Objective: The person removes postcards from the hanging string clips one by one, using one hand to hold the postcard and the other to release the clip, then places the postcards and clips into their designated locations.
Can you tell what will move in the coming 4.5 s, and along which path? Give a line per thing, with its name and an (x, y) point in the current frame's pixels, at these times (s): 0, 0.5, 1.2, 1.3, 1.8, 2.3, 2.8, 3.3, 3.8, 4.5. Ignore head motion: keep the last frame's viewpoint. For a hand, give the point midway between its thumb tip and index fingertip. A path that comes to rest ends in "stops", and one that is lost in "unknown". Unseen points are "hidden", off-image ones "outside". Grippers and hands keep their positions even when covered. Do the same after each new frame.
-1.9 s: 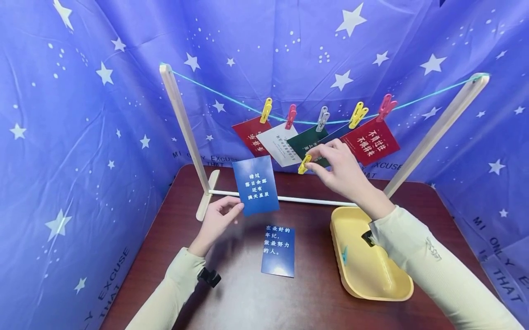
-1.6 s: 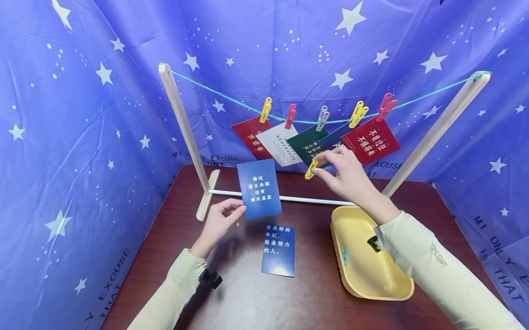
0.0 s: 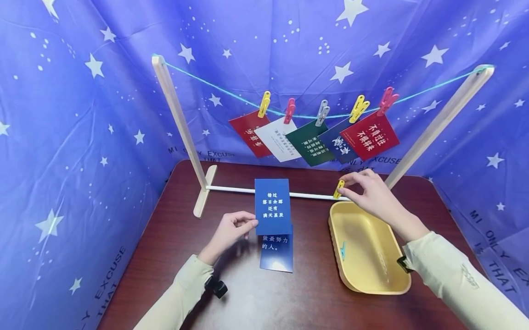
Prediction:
blue postcard with white text: (273, 206) (276, 212) (279, 223) (280, 224) (281, 231) (279, 236) (278, 241) stops
yellow clothespin: (339, 189) (344, 199) (350, 212) (351, 213) (353, 223) (352, 229) (353, 232) (354, 234) (354, 235) (356, 245)
left hand: (263, 223) (267, 227) (270, 237) (271, 238) (271, 245) (270, 248) (271, 251) stops
right hand: (347, 188) (351, 197) (357, 209) (358, 210) (358, 219) (360, 223) (360, 226) (361, 228) (361, 230) (363, 238)

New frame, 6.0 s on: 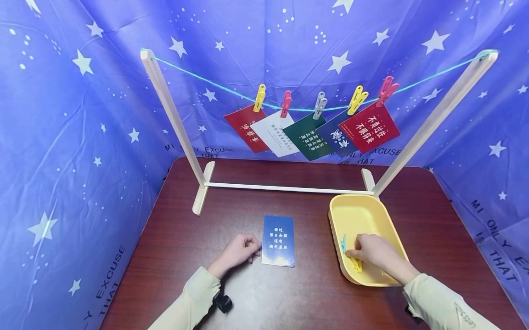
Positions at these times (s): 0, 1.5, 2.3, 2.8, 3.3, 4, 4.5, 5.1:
left hand: (268, 249) (263, 238) (262, 220) (258, 201) (254, 176) (249, 151) (252, 146) (254, 146)
right hand: (360, 254) (360, 245) (337, 225) (320, 199) (311, 167) (295, 120) (277, 96) (267, 91)

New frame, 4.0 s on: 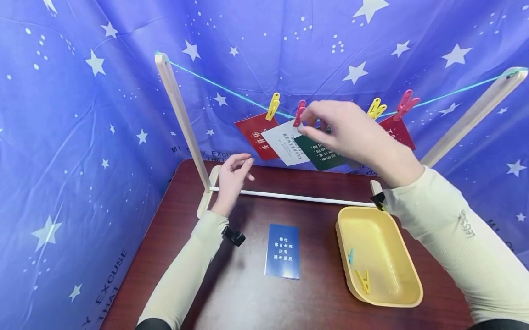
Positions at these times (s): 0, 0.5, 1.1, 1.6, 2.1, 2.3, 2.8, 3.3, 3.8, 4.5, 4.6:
right hand: (309, 129) (292, 104) (281, 99) (281, 99) (280, 99) (282, 100) (283, 100) (285, 99) (287, 96) (292, 93) (295, 91)

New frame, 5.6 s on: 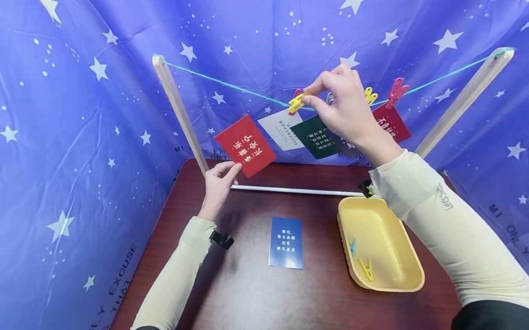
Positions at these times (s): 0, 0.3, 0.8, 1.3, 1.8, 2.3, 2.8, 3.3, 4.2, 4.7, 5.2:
red postcard with white text: (246, 146) (247, 149) (247, 156) (248, 161) (253, 171) (263, 182) (271, 195) (277, 208) (284, 224) (287, 233) (286, 237)
yellow clothespin: (296, 104) (302, 112) (310, 129) (318, 145) (324, 161) (331, 173) (339, 182) (345, 193) (359, 210) (362, 218) (362, 223)
left hand: (246, 165) (247, 168) (248, 174) (246, 178) (249, 187) (257, 195) (265, 206) (270, 218) (277, 231) (281, 239) (280, 243)
right hand: (313, 94) (318, 106) (323, 124) (330, 141) (337, 158) (345, 170) (351, 181) (356, 192) (369, 207) (370, 211) (370, 217)

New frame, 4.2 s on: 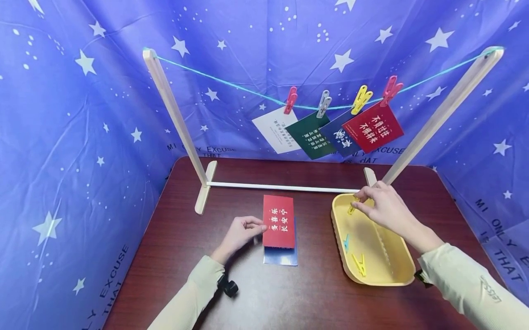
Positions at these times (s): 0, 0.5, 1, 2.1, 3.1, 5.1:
red postcard with white text: (279, 222) (282, 231) (281, 235) (282, 237) stops
yellow clothespin: (353, 207) (356, 214) (356, 220) (360, 229) (372, 250) (376, 268)
left hand: (272, 229) (275, 237) (275, 241) (274, 243) (272, 246) (269, 239)
right hand: (362, 204) (364, 208) (364, 213) (367, 221) (377, 243) (378, 258)

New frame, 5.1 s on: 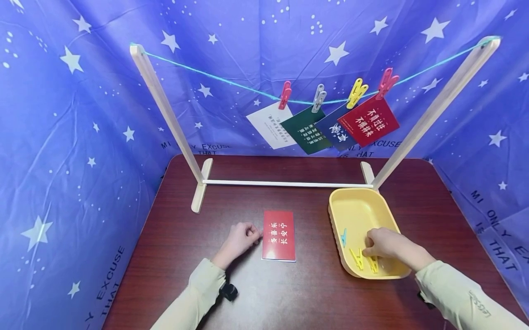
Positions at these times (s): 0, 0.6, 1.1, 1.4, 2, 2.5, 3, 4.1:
left hand: (266, 236) (264, 230) (265, 225) (267, 220) (264, 199) (269, 180) (269, 166) (273, 143)
right hand: (376, 252) (372, 241) (364, 228) (355, 214) (341, 197) (328, 184) (317, 166) (293, 99)

